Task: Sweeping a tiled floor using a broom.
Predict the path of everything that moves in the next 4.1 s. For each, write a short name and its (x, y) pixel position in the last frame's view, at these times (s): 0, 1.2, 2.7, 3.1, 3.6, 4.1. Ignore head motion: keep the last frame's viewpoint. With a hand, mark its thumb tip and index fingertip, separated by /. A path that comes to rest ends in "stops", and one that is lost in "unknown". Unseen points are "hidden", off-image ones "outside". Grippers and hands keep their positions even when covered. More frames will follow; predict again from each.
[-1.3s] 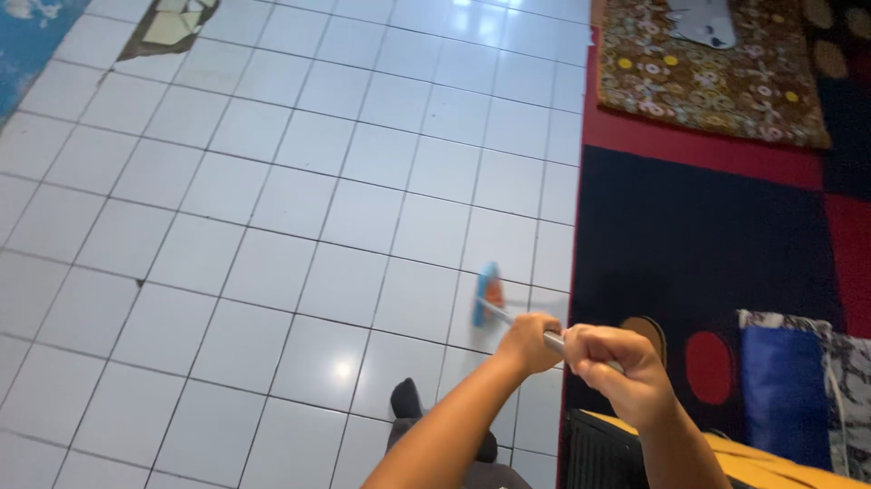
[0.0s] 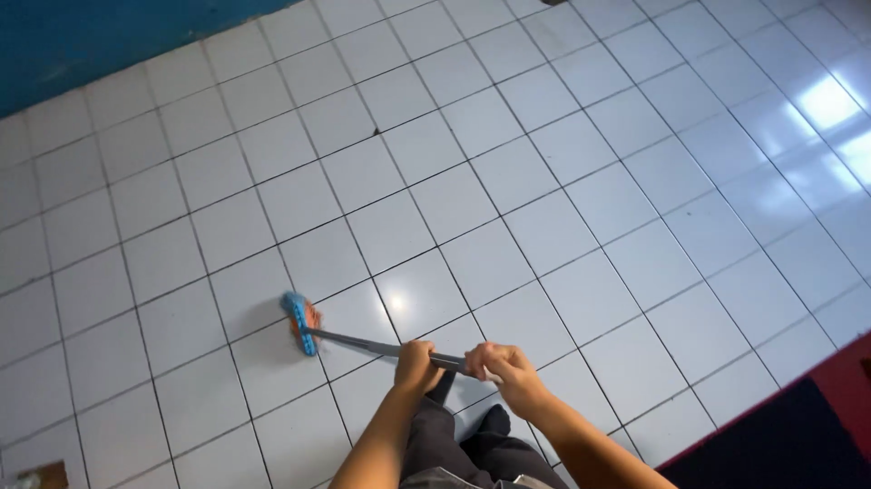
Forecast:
broom with blue head and gray handle: (370, 346) (334, 316) (305, 271) (412, 203) (376, 140) (279, 187)
left hand: (447, 358)/(433, 361) (421, 310)/(402, 316) (381, 277)/(380, 273) (477, 219)/(474, 216) (442, 180)/(442, 173) (348, 219)/(350, 212)
right hand: (481, 344)/(481, 373) (438, 324)/(448, 333) (398, 257)/(402, 273) (476, 204)/(490, 211) (449, 160)/(470, 180) (360, 195)/(360, 202)

